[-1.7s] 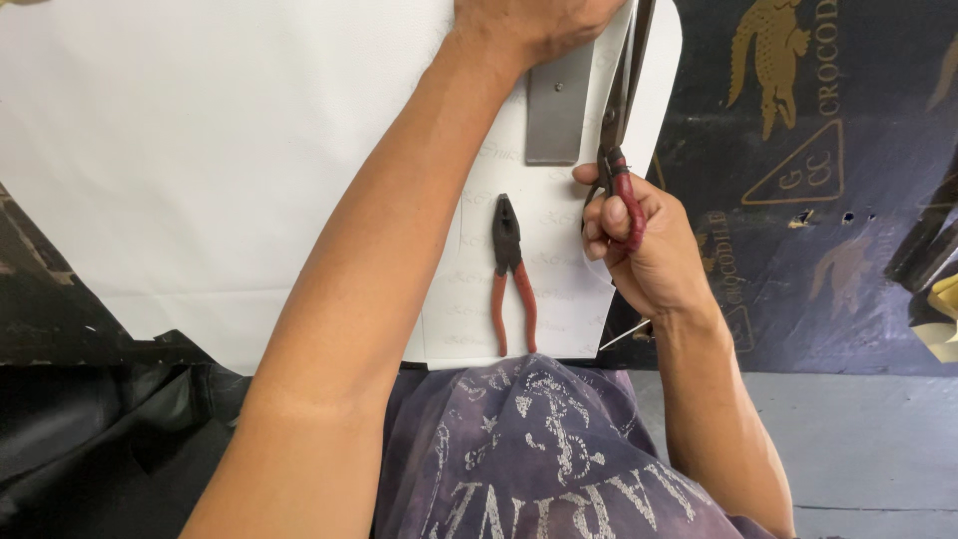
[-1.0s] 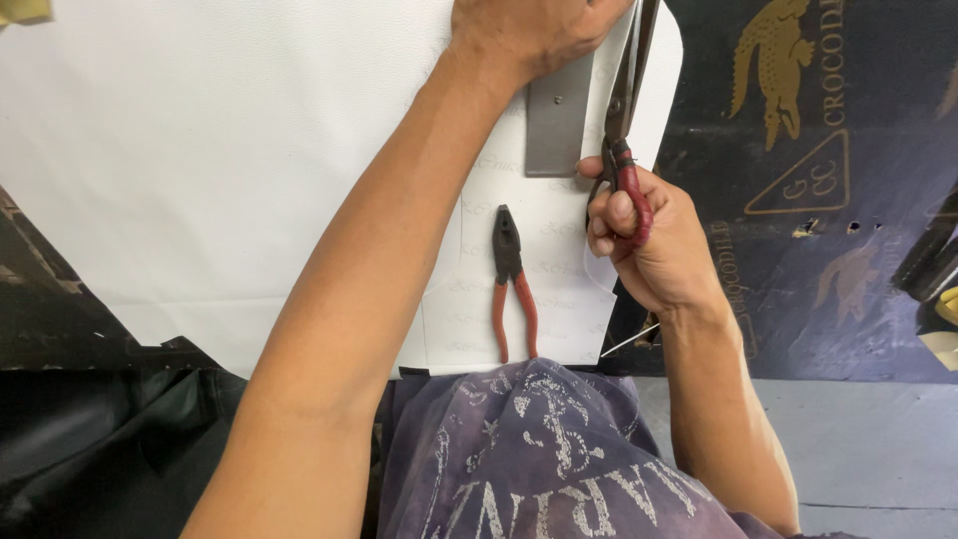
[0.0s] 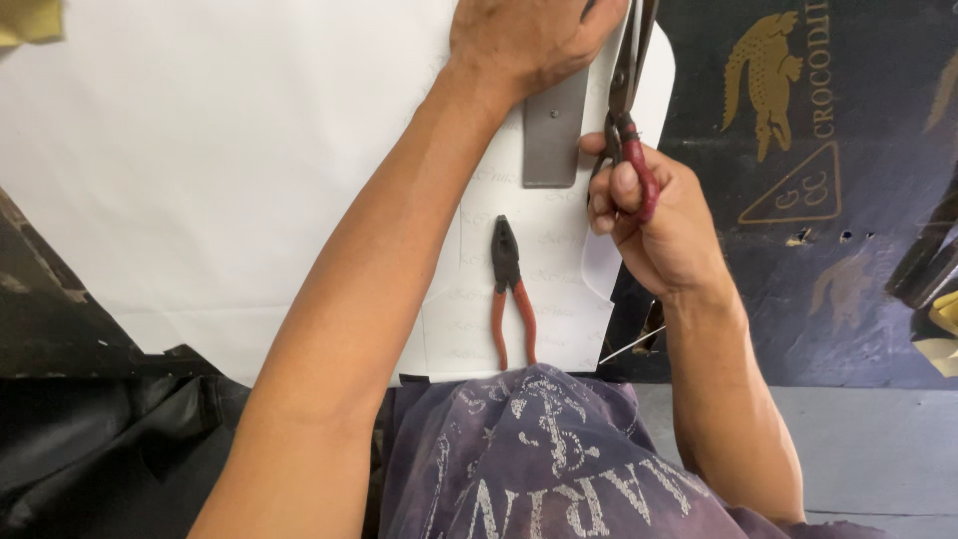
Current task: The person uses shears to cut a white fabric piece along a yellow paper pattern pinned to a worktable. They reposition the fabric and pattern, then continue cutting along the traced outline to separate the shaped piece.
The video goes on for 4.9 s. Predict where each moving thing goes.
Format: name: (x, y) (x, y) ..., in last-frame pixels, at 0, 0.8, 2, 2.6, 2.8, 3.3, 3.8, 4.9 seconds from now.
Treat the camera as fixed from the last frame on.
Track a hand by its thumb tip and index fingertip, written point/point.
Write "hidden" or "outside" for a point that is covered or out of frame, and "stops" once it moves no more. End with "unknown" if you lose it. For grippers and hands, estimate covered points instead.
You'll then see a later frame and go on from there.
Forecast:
red-handled shears: (623, 102) (621, 77) (711, 156) outside outside outside outside outside
left hand: outside/(583, 17) outside/(587, 6) outside outside outside outside outside outside
right hand: (625, 170)/(586, 153) (626, 144)/(588, 129) (721, 196)/(679, 193) outside outside outside outside outside

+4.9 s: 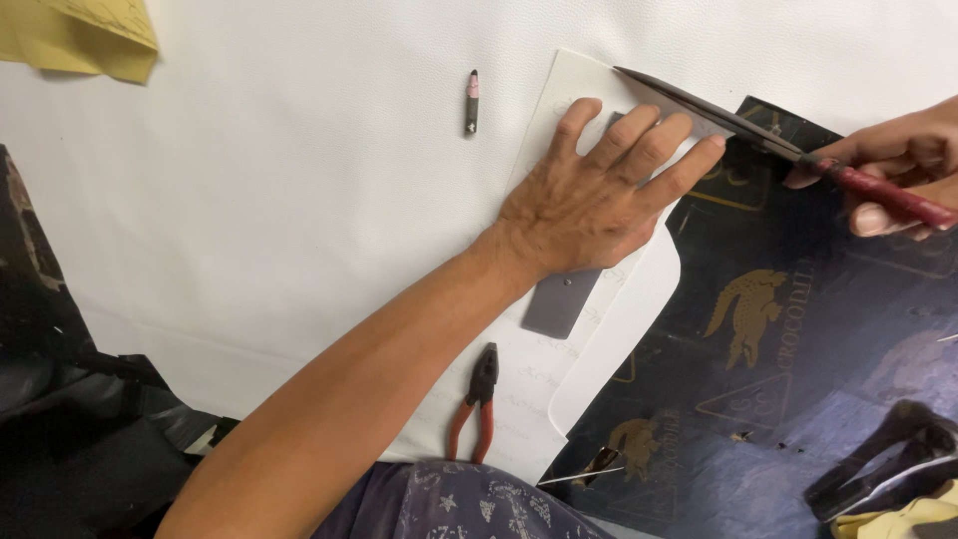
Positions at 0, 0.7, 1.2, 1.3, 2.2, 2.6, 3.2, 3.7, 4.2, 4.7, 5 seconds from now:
red-handled shears: (786, 150) (757, 129) (737, 118) (737, 119) (693, 424) (648, 431) (687, 287) (697, 254) (698, 246) (698, 247) (760, 349)
curved white fabric strip: (623, 320) (623, 320) (623, 320) (623, 320) (623, 320) (633, 300) (640, 275) (609, 329) (606, 332) (617, 329) (789, 502)
left hand: (657, 196)/(709, 151) (664, 190)/(710, 157) (661, 192)/(703, 161) (661, 194)/(702, 163) (709, 182)/(736, 129) (777, 160)/(773, 130) (796, 136)/(809, 104) (814, 147)/(824, 119) (827, 152)/(834, 125) (884, 196)/(884, 164) outside
right hand: (823, 223)/(789, 177) (787, 202)/(745, 151) (774, 195)/(756, 152) (768, 194)/(754, 150) (660, 509)/(652, 444) (606, 508)/(602, 441) (630, 363)/(636, 318) (652, 321)/(637, 280) (659, 316)/(634, 274) (644, 313)/(640, 275) (696, 417)/(675, 374)

